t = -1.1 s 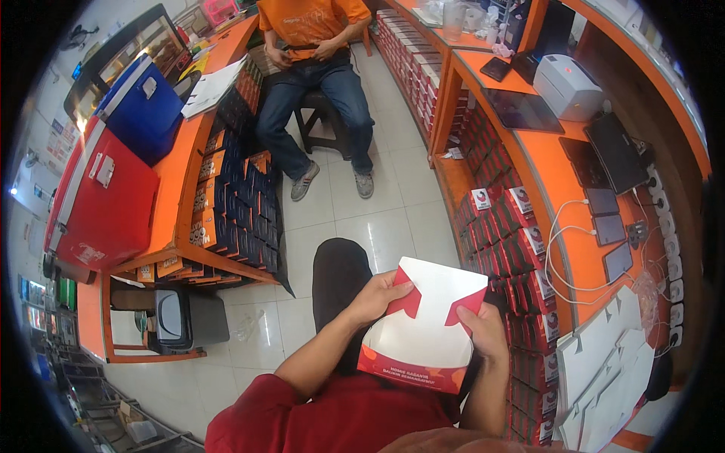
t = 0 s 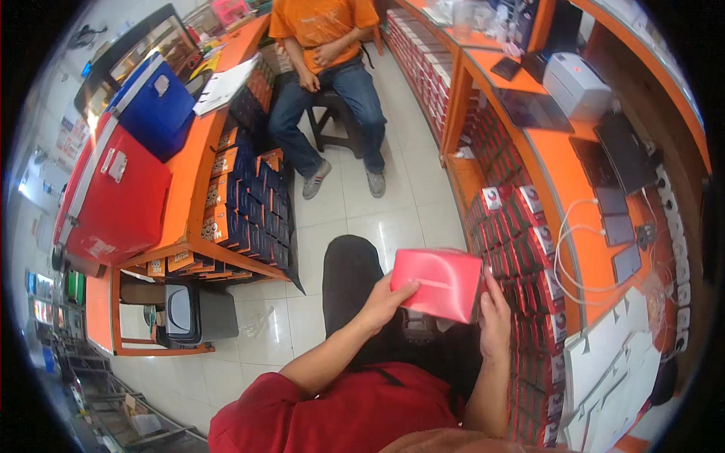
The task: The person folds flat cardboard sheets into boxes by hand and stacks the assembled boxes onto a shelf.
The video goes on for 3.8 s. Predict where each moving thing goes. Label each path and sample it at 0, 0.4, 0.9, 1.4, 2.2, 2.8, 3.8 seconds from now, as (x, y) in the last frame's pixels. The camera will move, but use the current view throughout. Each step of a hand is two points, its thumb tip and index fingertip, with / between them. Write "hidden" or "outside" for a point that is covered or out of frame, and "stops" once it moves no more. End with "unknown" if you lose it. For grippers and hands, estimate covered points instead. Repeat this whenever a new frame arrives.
red cardboard box: (437, 285) (445, 285) (455, 273) (463, 267) (432, 315) (445, 216) (492, 201)
left hand: (416, 282)/(417, 273) (395, 286)/(395, 266) (413, 259)/(416, 239) (418, 241)/(431, 223) (411, 305)/(414, 288) (427, 219)/(414, 208) (491, 199)/(488, 194)
right hand: (484, 293)/(494, 271) (491, 290)/(495, 275) (490, 274)/(479, 267) (495, 270)/(497, 257) (450, 334)/(461, 302) (461, 314)/(484, 293) (464, 308)/(475, 303)

